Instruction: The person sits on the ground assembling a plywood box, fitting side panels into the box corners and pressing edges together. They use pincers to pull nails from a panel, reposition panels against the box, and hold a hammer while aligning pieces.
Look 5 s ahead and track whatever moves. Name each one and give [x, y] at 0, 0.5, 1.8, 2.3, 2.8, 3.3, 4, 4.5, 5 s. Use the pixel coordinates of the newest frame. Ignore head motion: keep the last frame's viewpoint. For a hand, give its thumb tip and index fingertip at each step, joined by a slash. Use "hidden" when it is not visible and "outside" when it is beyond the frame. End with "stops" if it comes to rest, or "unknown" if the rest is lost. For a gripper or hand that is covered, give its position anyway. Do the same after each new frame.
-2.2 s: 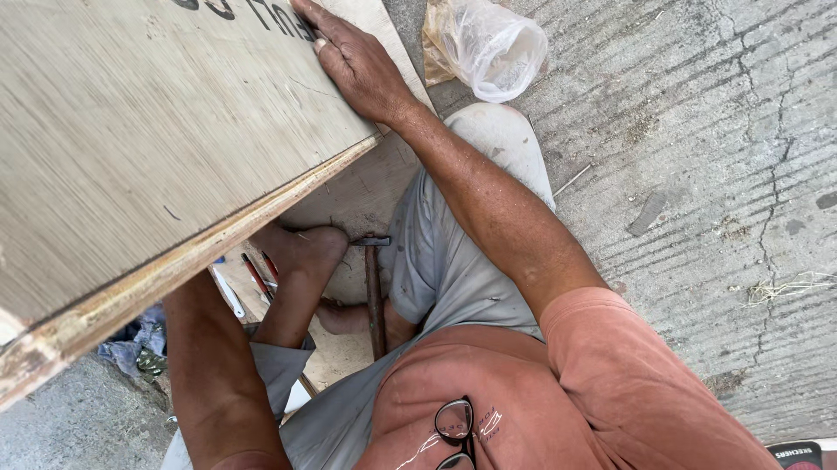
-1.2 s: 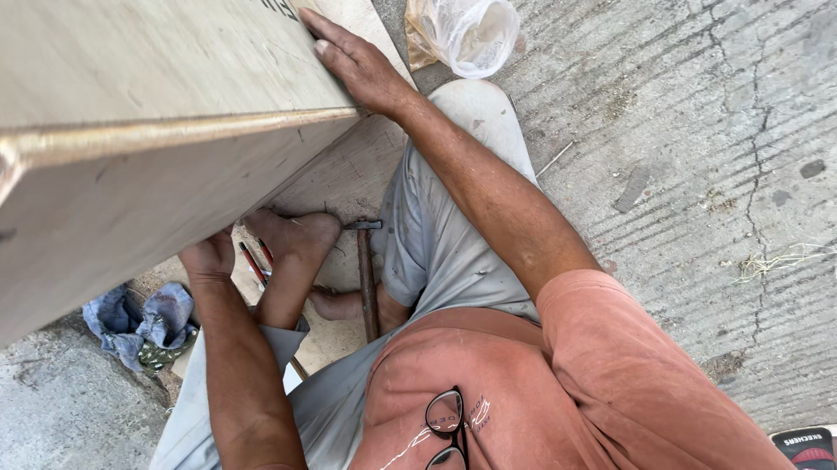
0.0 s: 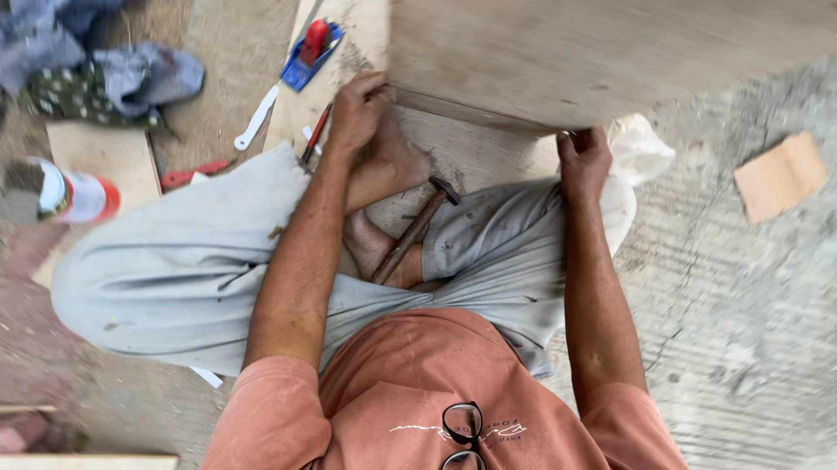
tall plywood box with pale blue lining: [575, 55] [608, 7] outside outside outside outside outside outside outside
left hand: [388, 91]/[388, 76] [404, 77]/[412, 66] [419, 81]/[430, 56] [420, 76]/[431, 49] [425, 76]/[433, 50] [420, 75]/[428, 60] [415, 82]/[425, 57] [416, 78]/[426, 51] [419, 76]/[430, 54]
right hand: [562, 132]/[575, 116] [577, 118]/[592, 101] [583, 105]/[597, 95] [582, 106]/[595, 95] [582, 105]/[595, 96] [580, 106]/[591, 98] [595, 119]/[607, 100] [598, 120]/[623, 92] [602, 117]/[628, 93]

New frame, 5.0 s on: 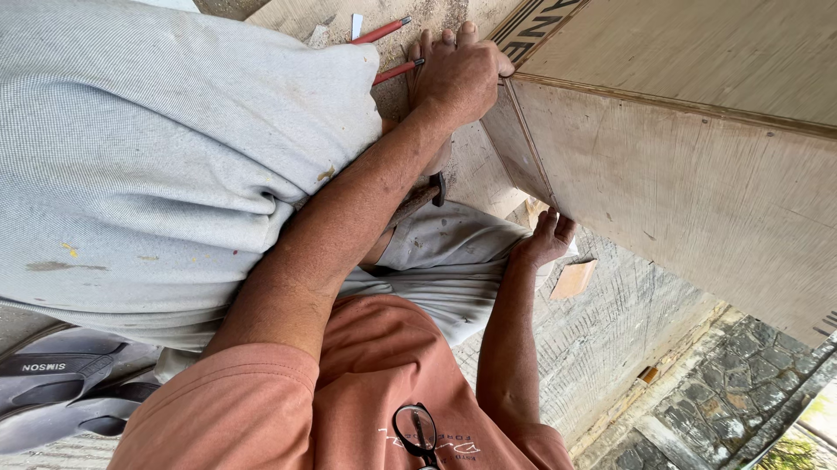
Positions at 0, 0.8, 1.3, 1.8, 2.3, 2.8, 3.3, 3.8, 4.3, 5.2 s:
tall plywood box with pale blue lining: [687, 137] [712, 141] [714, 145] [701, 155] [714, 141] [714, 137] [702, 138] [704, 140] [761, 104] [629, 14]
left hand: [486, 78]/[509, 70] [503, 78]/[516, 78] [493, 77]/[513, 73] [488, 86]/[503, 70] [484, 85]/[496, 66] [488, 84]/[497, 67] [552, 37]/[543, 22] outside [693, 166]/[669, 94] [627, 206]/[645, 196]
right hand: [558, 210]/[577, 204] [558, 210]/[575, 203] [557, 210]/[574, 202] [554, 206]/[570, 199] [551, 204]/[567, 195] [554, 204]/[569, 194] [566, 230]/[585, 241] [624, 217]/[664, 249] [635, 167]/[642, 120] [594, 133]/[617, 131]

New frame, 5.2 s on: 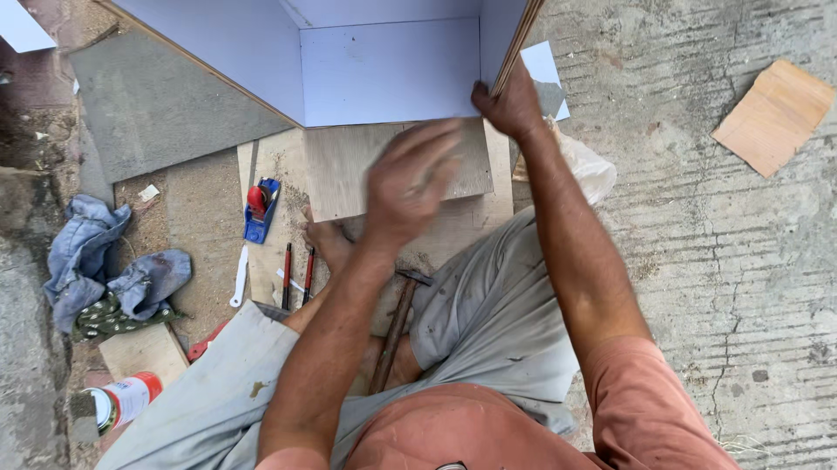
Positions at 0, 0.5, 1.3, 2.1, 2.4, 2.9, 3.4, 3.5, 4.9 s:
tall plywood box with pale blue lining: [353, 46] outside outside outside outside outside outside outside [301, 23]
left hand: [444, 162]/[442, 138] [326, 104]/[307, 70] [354, 79]/[325, 50] [346, 81]/[315, 52] [343, 82]/[316, 54] [344, 80]/[319, 54] [347, 82]/[320, 54] [347, 83]/[319, 54] [260, 129]/[255, 120]
right hand: [468, 84]/[490, 44] [505, 41]/[510, 31] [524, 5]/outside [525, 14]/outside [530, 12]/outside [538, 28]/[535, 18] [535, 35]/[532, 25] [531, 35]/[529, 25] [413, 100]/[449, 40]

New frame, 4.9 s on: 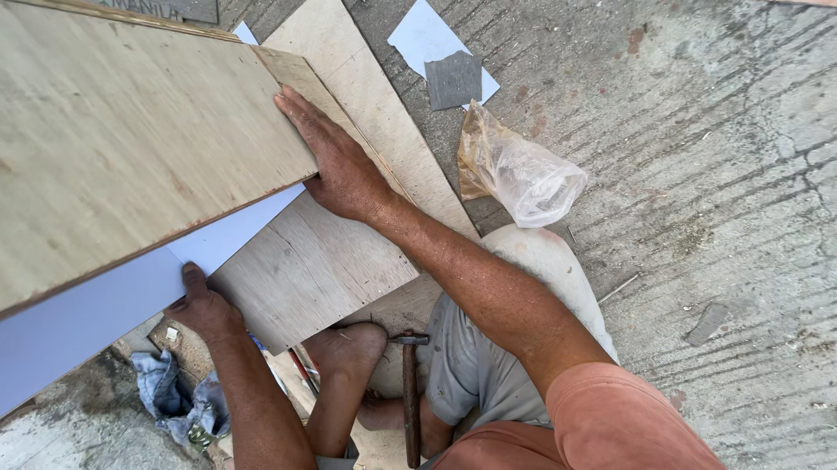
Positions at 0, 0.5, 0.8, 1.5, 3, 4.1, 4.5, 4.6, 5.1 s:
tall plywood box with pale blue lining: [131, 176] [130, 184] [129, 178] [133, 191] [155, 257] [216, 345] [271, 265] [299, 246] [346, 234]
left hand: [191, 267]/[181, 262] [190, 271]/[176, 265] [192, 268]/[182, 262] [198, 262]/[185, 254] [262, 357]/[241, 339] [185, 426]/[160, 414] [255, 349]/[228, 336] [277, 334]/[253, 321] [296, 317]/[256, 309]
right hand: [296, 171]/[279, 97] [304, 173]/[273, 102] [307, 166]/[280, 99] [304, 163]/[292, 89] [296, 313]/[286, 286] unknown

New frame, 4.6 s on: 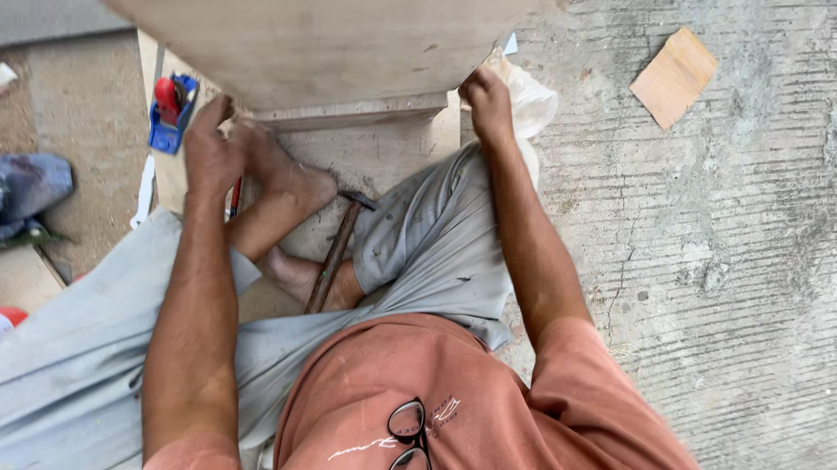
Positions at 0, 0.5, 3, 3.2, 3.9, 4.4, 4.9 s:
tall plywood box with pale blue lining: [333, 50] [385, 64] [454, 64] [437, 16] outside outside outside
left hand: [242, 118]/[230, 87] [270, 117]/[246, 76] unknown
right hand: [464, 68]/[460, 51] [447, 106]/[471, 62] [463, 97]/[468, 83] [469, 90]/[472, 72] [476, 76]/[474, 68] stops

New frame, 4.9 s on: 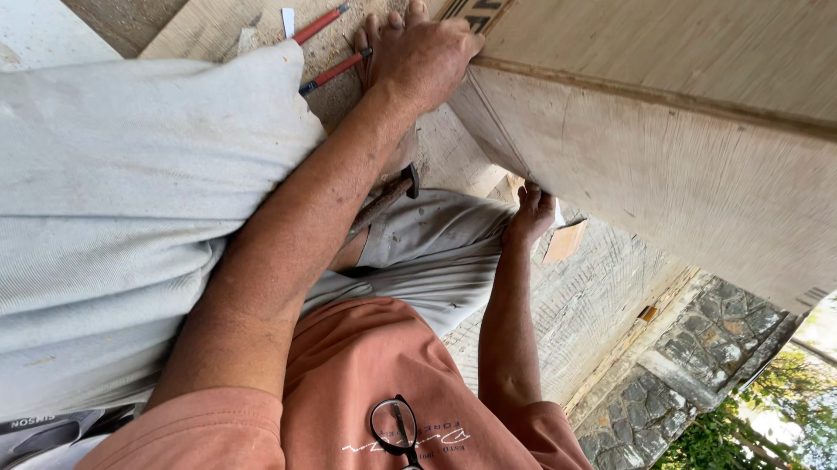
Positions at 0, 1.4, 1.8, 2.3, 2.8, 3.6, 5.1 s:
tall plywood box with pale blue lining: [667, 117] [671, 98] [688, 107] [693, 120] [683, 123] stops
left hand: [457, 59]/[471, 50] [438, 56]/[487, 8] [469, 7]/outside outside outside outside outside
right hand: [540, 180]/[543, 171] [539, 179]/[540, 168] [542, 180]/[543, 170] [541, 184]/[547, 170] [599, 153]/[591, 129] [594, 149]/[583, 131] [586, 147]/[576, 132]

